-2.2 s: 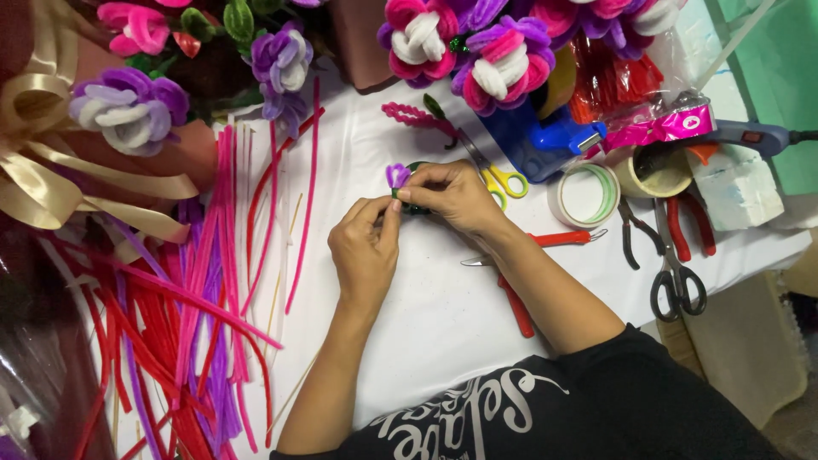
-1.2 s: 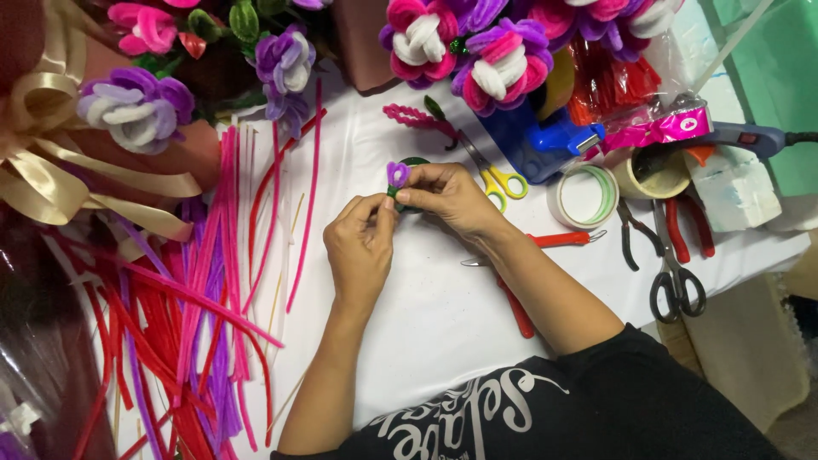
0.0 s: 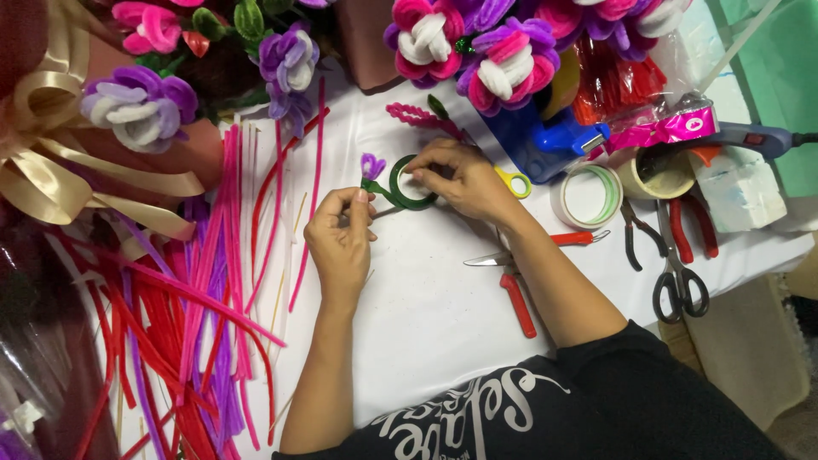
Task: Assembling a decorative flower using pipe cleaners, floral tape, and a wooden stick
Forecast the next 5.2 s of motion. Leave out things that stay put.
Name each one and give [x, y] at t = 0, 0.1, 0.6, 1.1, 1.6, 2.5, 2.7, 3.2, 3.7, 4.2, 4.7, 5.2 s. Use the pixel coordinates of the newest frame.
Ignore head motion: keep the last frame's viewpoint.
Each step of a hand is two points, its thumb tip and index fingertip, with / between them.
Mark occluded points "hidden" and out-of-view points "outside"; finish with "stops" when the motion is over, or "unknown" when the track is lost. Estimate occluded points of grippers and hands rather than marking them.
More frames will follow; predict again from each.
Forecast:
purple pipe cleaner flower on wooden stick: [367, 184] [361, 182] [352, 180] [343, 177] [349, 179] [366, 185] [366, 185] [367, 177] [368, 178] [370, 181] [368, 177] [360, 174]
green floral tape roll: [413, 183] [412, 180] [421, 163] [426, 194] [424, 199] [419, 208] stops
left hand: [360, 191]/[373, 200] [355, 190]/[368, 197] [345, 187]/[358, 194] [337, 185]/[350, 190] [340, 185]/[353, 190] [362, 191]/[373, 199] [362, 191]/[372, 199] [361, 183]/[372, 191] [369, 188]/[372, 190] [370, 190]/[381, 195] [366, 186]/[376, 191] [366, 179]/[358, 174]
right hand: [414, 174]/[409, 169] [426, 191]/[422, 185] [428, 155]/[436, 136] [443, 185]/[435, 177] [356, 188]/[354, 178] [371, 187]/[375, 190] [371, 187]/[375, 190] [369, 178]/[371, 182] [371, 182]/[371, 184] [369, 188]/[371, 190] [373, 183]/[373, 182] [363, 186]/[363, 184]

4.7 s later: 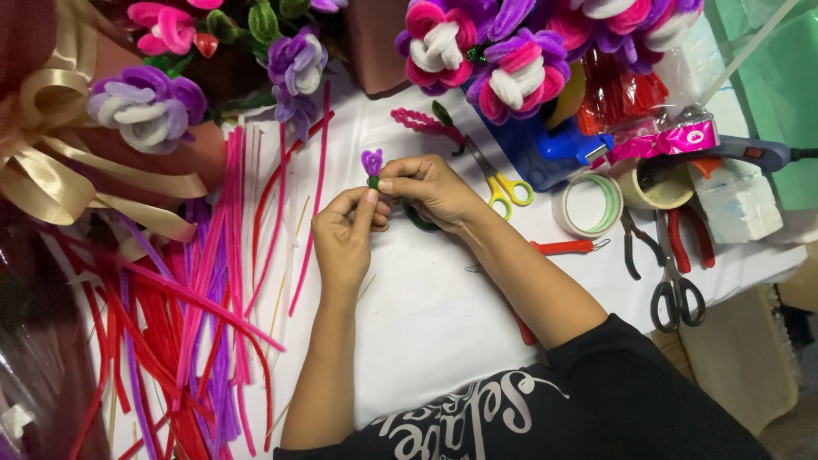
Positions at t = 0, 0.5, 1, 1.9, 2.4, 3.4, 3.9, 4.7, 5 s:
left hand: [371, 190]/[381, 196] [372, 183]/[363, 179] [368, 166]/[372, 174] [373, 166]/[377, 174] [381, 163]/[388, 175] [376, 166]/[382, 182] [370, 166]/[377, 177] [369, 159]/[379, 173] [366, 165]/[374, 164]

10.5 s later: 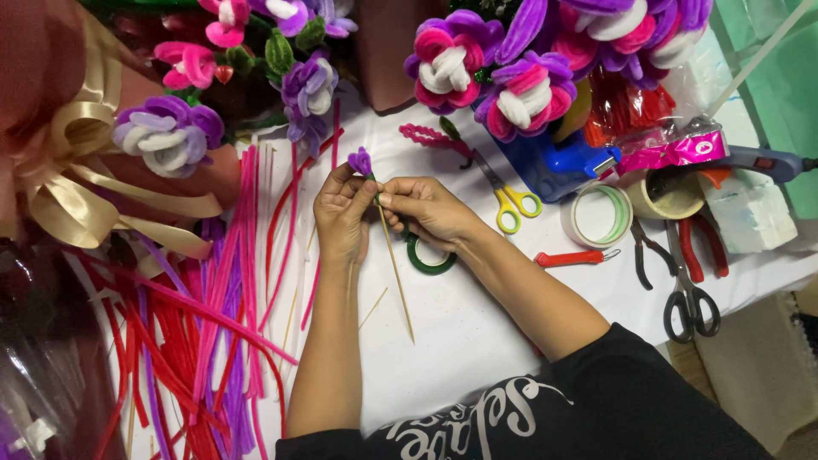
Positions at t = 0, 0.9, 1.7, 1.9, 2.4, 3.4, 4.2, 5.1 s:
purple pipe cleaner flower on wooden stick: [371, 183] [373, 185] [372, 184] [365, 186] [371, 187] [436, 196] [414, 196] [402, 193]
green pipe cleaner leaf: [449, 129] [449, 129] [449, 129] [449, 129] [449, 129] hidden [384, 197] [381, 183]
pink twisted pipe cleaner loop: [429, 137] [429, 137] [429, 137] [429, 137] [429, 137] [429, 137] [366, 193] [350, 195]
left hand: [370, 180]/[358, 164] [370, 181]/[383, 190] [374, 183]/[380, 182] [369, 182]/[377, 189] [362, 176]/[385, 182] [459, 108]/[429, 102] [366, 203]/[379, 187] [394, 195]/[391, 198]
right hand: [379, 199]/[378, 203] [377, 202]/[378, 207] [377, 202]/[379, 206] [375, 206]/[375, 208] [372, 205]/[374, 209] [433, 212]/[438, 213] [413, 214]/[415, 214] [403, 211]/[404, 211]

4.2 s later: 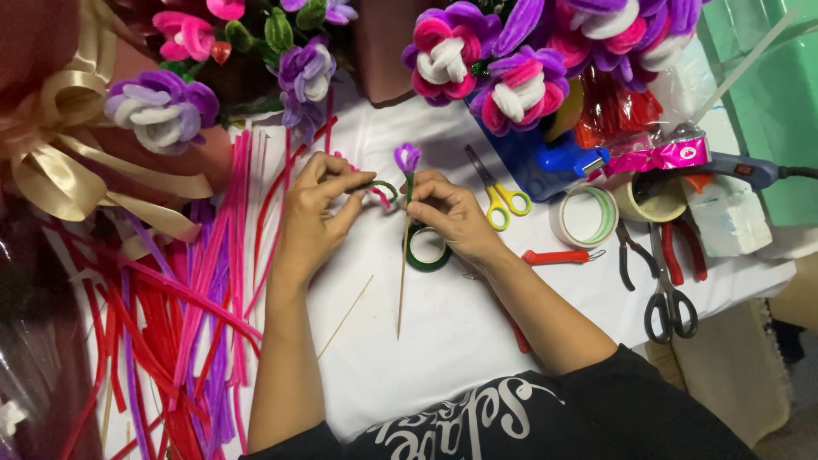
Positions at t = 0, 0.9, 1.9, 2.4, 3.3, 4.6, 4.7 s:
purple pipe cleaner flower on wooden stick: [409, 188] [397, 185] [383, 179] [379, 176] [386, 181] [388, 174] [387, 174]
green pipe cleaner leaf: [380, 187] [376, 174] [370, 169] [365, 167] [364, 181] [402, 167] [402, 167]
left hand: [361, 192]/[375, 177] [388, 187]/[385, 190] [386, 185]/[380, 187] [380, 185]/[374, 183] [383, 187]/[383, 188] [383, 198]/[382, 194] [383, 198]/[380, 191]
right hand: [407, 206]/[409, 206] [397, 202]/[398, 203] [386, 204]/[391, 207] [380, 205]/[383, 200] [380, 201]/[381, 184] [389, 192]/[386, 185] [386, 192]/[382, 185]

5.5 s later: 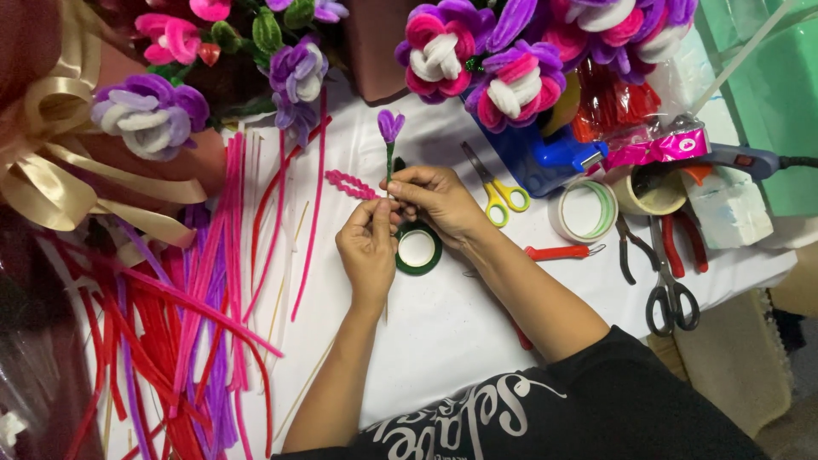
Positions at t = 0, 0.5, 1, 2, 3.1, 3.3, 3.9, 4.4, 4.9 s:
purple pipe cleaner flower on wooden stick: [390, 166] [386, 166] [380, 169] [403, 153] [378, 174] [376, 175] [359, 176] [364, 177] [367, 177]
green pipe cleaner leaf: [399, 165] [399, 165] [399, 165] [399, 165] [384, 173] [384, 172] [371, 169] [375, 170] [381, 172]
left hand: [384, 199]/[396, 206] [384, 205]/[389, 211] [386, 208]/[389, 212] [361, 206]/[385, 208] [385, 195]/[380, 186] [387, 195]/[379, 188] [372, 185]/[371, 187] [377, 184]/[376, 187] [383, 188]/[383, 193]
right hand: [388, 185]/[385, 182] [387, 192]/[383, 187] [384, 196]/[380, 192] [399, 195]/[398, 193] [387, 203]/[385, 197] [386, 207]/[384, 199] [380, 210]/[378, 197] [389, 209]/[383, 206] [391, 204]/[390, 197]

